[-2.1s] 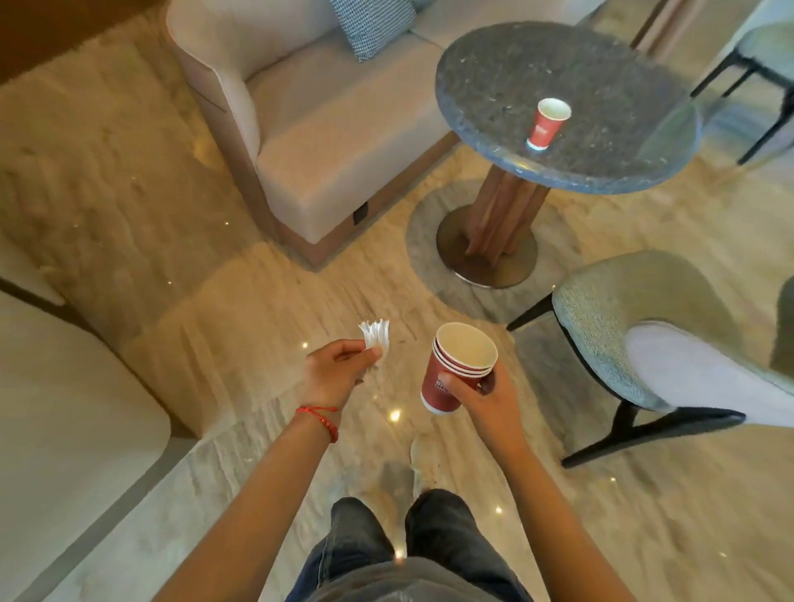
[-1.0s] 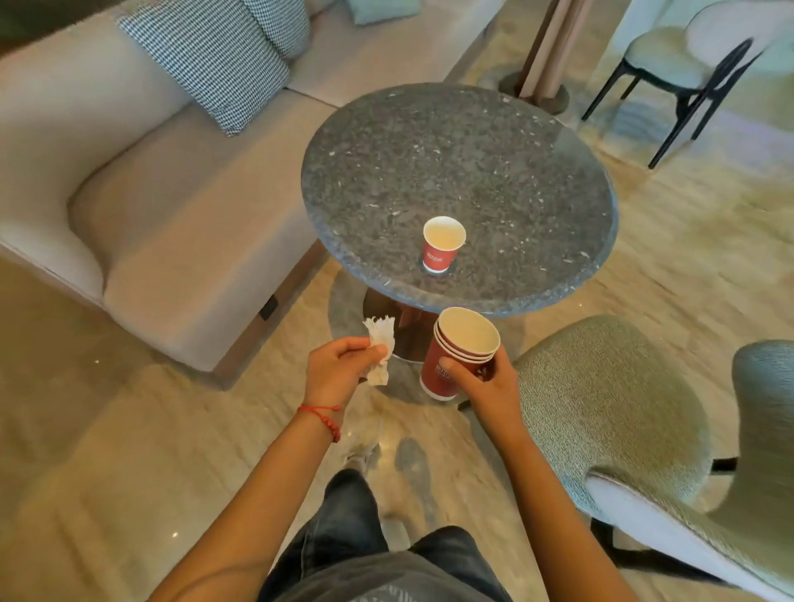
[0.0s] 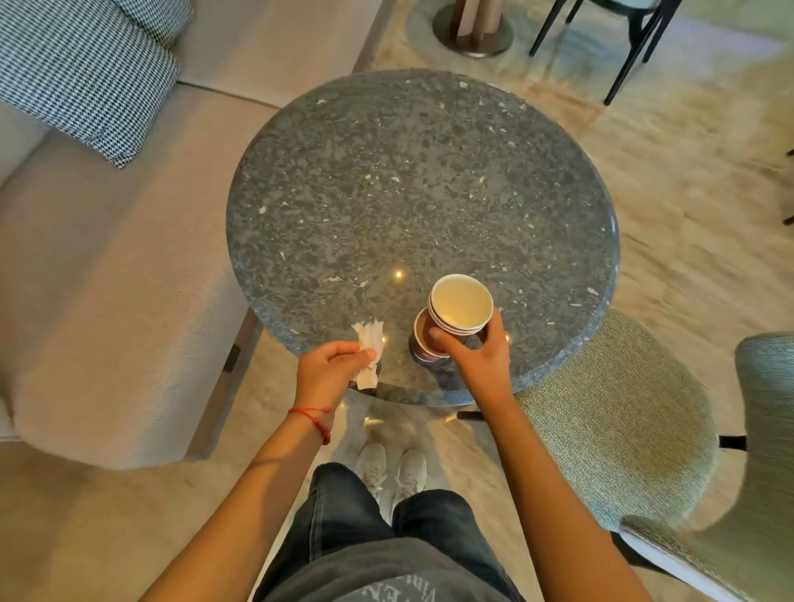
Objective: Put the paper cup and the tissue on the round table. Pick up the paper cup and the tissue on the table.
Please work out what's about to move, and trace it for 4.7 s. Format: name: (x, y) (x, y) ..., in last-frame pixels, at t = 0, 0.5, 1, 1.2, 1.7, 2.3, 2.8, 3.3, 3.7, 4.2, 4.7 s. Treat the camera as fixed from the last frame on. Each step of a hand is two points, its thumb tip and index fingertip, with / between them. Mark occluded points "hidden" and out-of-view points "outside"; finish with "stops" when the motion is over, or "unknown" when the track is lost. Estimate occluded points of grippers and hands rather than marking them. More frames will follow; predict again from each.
crumpled white tissue: (368, 350) (382, 358) (396, 355) (430, 358) (570, 434) outside outside outside outside hidden hidden
stack of red paper cups: (457, 314) (446, 333) (473, 346) (517, 370) (672, 524) outside outside outside outside hidden hidden
red paper cup: (424, 340) (436, 358) (452, 366) (490, 388) (635, 525) outside outside outside outside hidden hidden
left hand: (373, 350)/(365, 346) (387, 360)/(379, 354) (402, 359)/(395, 351) (433, 359)/(428, 354) (569, 441)/(570, 430) outside outside outside outside unknown
right hand: (433, 335)/(467, 300) (423, 363)/(456, 319) (449, 363)/(483, 335) (491, 384)/(523, 362) (640, 522)/(682, 512) outside outside outside outside unknown

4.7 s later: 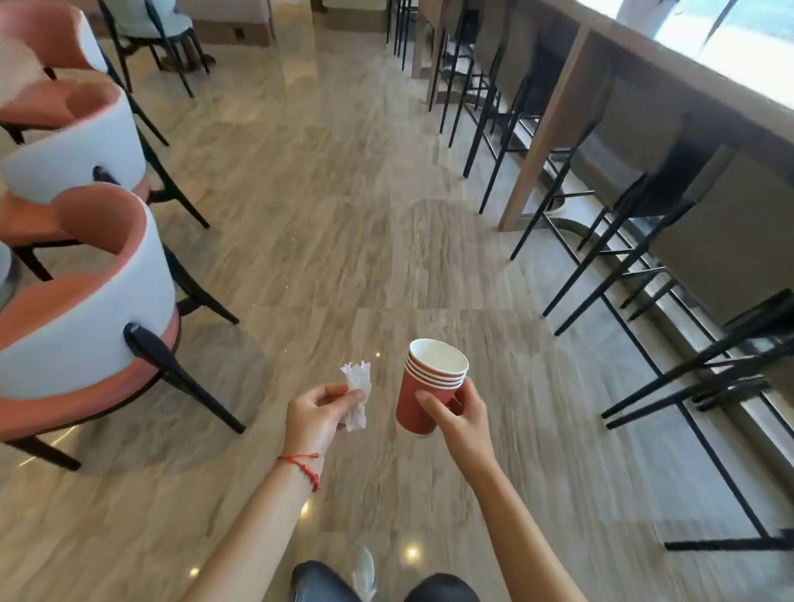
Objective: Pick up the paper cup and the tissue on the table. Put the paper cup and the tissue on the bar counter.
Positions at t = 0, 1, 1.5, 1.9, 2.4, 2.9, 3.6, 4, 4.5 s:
crumpled white tissue: (356, 392) (425, 166) (433, 96) (449, 73) (458, 50) (480, 24) outside outside outside
stack of red paper cups: (432, 382) (469, 157) (472, 94) (480, 63) (483, 42) (500, 28) outside outside outside
red paper cup: (421, 407) (463, 169) (466, 102) (475, 70) (478, 48) (492, 33) outside outside outside
left hand: (365, 391)/(353, 387) (429, 166)/(423, 165) (437, 95)/(432, 97) (451, 73)/(446, 73) (460, 52)/(455, 49) (482, 25)/(479, 24) outside outside outside
right hand: (418, 397)/(431, 373) (461, 163)/(469, 154) (465, 99)/(473, 90) (474, 67)/(480, 59) (477, 46)/(485, 38) (493, 28)/(504, 26) outside outside outside

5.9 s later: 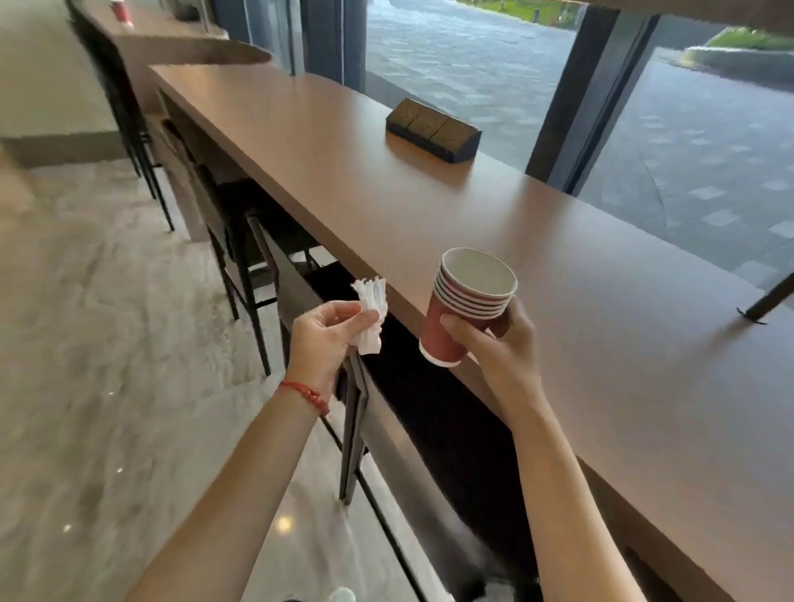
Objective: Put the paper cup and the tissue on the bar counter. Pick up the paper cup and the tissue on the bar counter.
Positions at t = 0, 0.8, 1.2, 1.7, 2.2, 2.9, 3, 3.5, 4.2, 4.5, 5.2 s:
crumpled white tissue: (371, 313) outside outside outside outside outside outside outside outside (16, 57) (46, 42)
stack of red paper cups: (466, 302) (73, 388) outside (6, 263) (7, 186) (10, 119) (19, 116) (29, 87) (22, 50) (34, 44) (57, 33)
red paper cup: (449, 334) (78, 428) outside (8, 290) (10, 205) (10, 134) (19, 129) (31, 99) (21, 59) (34, 52) (53, 39)
left hand: (381, 313)/(368, 308) outside outside outside outside outside outside (3, 98)/outside (2, 64)/outside (18, 57)/(15, 58) (47, 41)/(46, 43)
right hand: (439, 324)/(471, 283) (44, 426)/(75, 366) outside outside/(6, 252) outside/(6, 178) outside/(11, 116) (6, 120)/(20, 114) (21, 90)/(31, 85) (16, 55)/(23, 46) (28, 47)/(35, 41) (50, 36)/(60, 30)

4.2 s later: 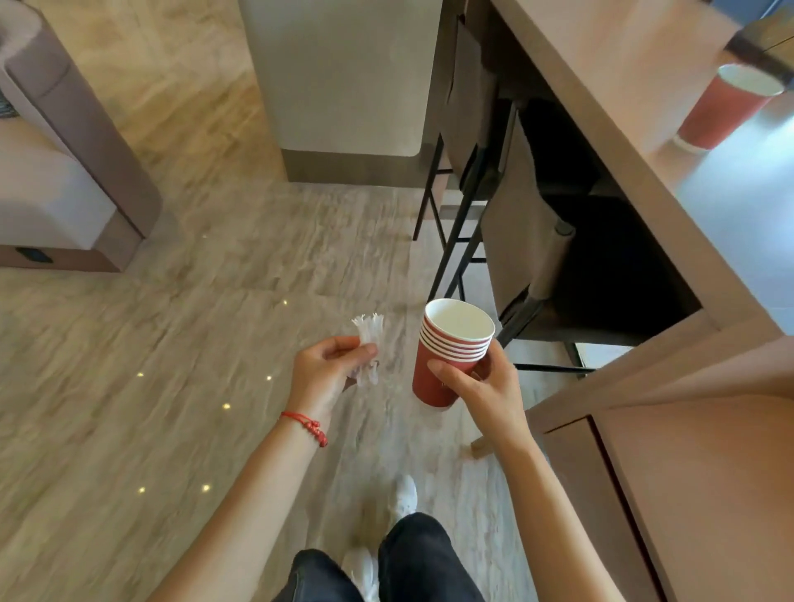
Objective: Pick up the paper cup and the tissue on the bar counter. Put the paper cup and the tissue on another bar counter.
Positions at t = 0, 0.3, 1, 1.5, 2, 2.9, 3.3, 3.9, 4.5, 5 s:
crumpled white tissue: (368, 345) (393, 246) (442, 137) (503, 106) (597, 66) (683, 43) (662, 54) (600, 35) (470, 23) (382, 59)
stack of red paper cups: (450, 348) (455, 235) (483, 135) (534, 124) (625, 88) outside (762, 72) (696, 48) outside (448, 16)
red paper cup: (438, 380) (446, 258) (467, 150) (510, 132) (593, 101) (781, 38) hidden hidden hidden hidden
red paper cup: (723, 109) (723, 109) (723, 109) (723, 109) (723, 109) (723, 109) (711, 121) (660, 92) (510, 37) (442, 55)
left hand: (375, 349)/(363, 343) (397, 249)/(392, 247) (445, 137)/(439, 137) (506, 102)/(508, 109) (600, 59)/(605, 72) (685, 46)/(684, 44) (666, 52)/(664, 59) (604, 30)/(606, 40) (474, 26)/(472, 19) (386, 63)/(384, 54)
right hand: (430, 367)/(457, 329) (439, 246)/(459, 220) (465, 142)/(491, 126) (512, 124)/(548, 119) (601, 79)/(651, 88) (786, 5)/outside (724, 74)/(790, 66) (653, 62)/(695, 50) (505, 2)/outside (435, 33)/(445, 11)

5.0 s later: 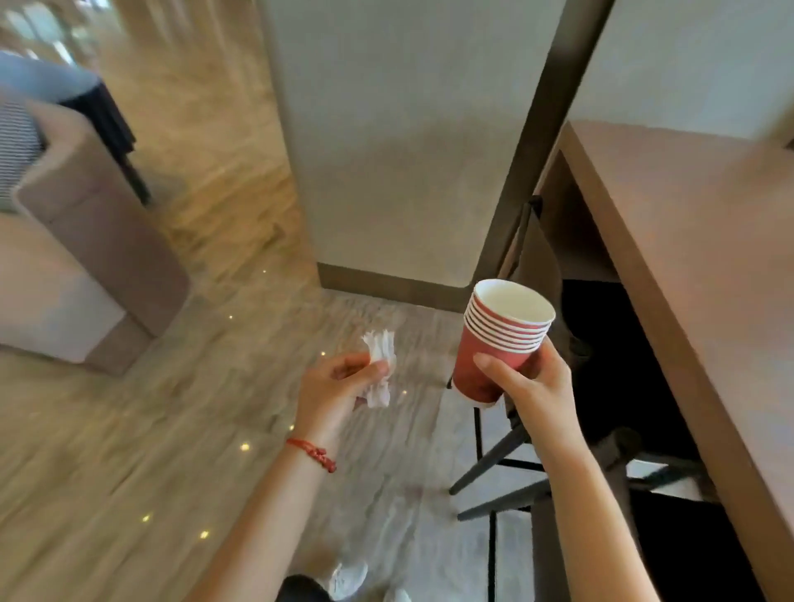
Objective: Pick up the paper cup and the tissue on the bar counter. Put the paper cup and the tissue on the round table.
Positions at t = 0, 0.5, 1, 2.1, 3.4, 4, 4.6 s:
crumpled white tissue: (378, 365) (89, 535) outside outside outside outside outside
stack of red paper cups: (501, 335) (209, 426) outside outside outside outside outside
red paper cup: (485, 371) (231, 460) outside outside outside outside outside
left hand: (385, 367)/(381, 363) (103, 525)/(89, 523) outside outside outside outside outside
right hand: (472, 360)/(496, 322) (199, 475)/(201, 427) outside outside outside outside outside

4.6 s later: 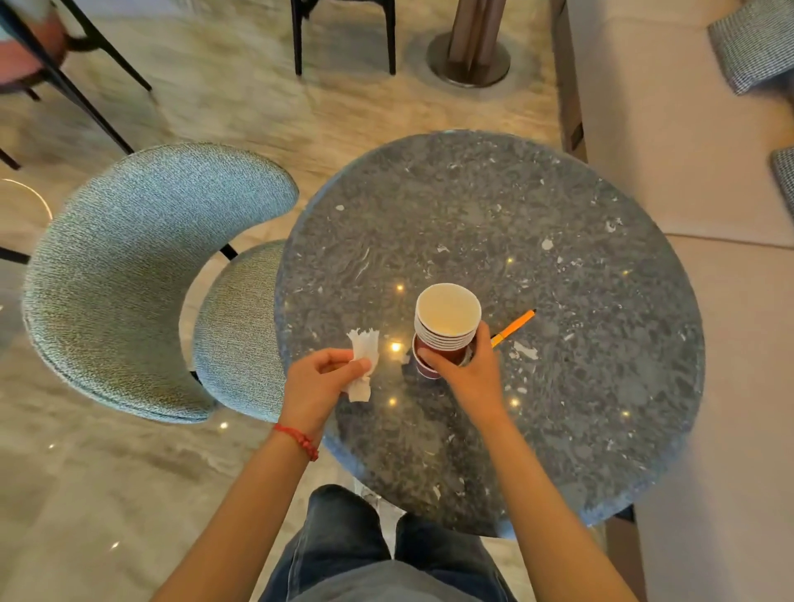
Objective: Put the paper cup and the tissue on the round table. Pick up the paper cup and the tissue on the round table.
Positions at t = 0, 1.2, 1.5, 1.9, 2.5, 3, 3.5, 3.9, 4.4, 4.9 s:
crumpled white tissue: (362, 361) (265, 437) (92, 569) outside outside outside outside outside outside outside
stack of red paper cups: (445, 323) (341, 396) (174, 507) outside outside outside outside outside outside outside
red paper cup: (427, 366) (351, 434) (215, 536) outside outside outside outside outside outside outside
left hand: (370, 361)/(361, 357) (273, 437)/(258, 442) (106, 562)/(97, 568) outside outside outside outside outside outside outside
right hand: (419, 351)/(453, 313) (331, 439)/(335, 383) (170, 572)/(174, 487) outside outside outside outside outside outside outside

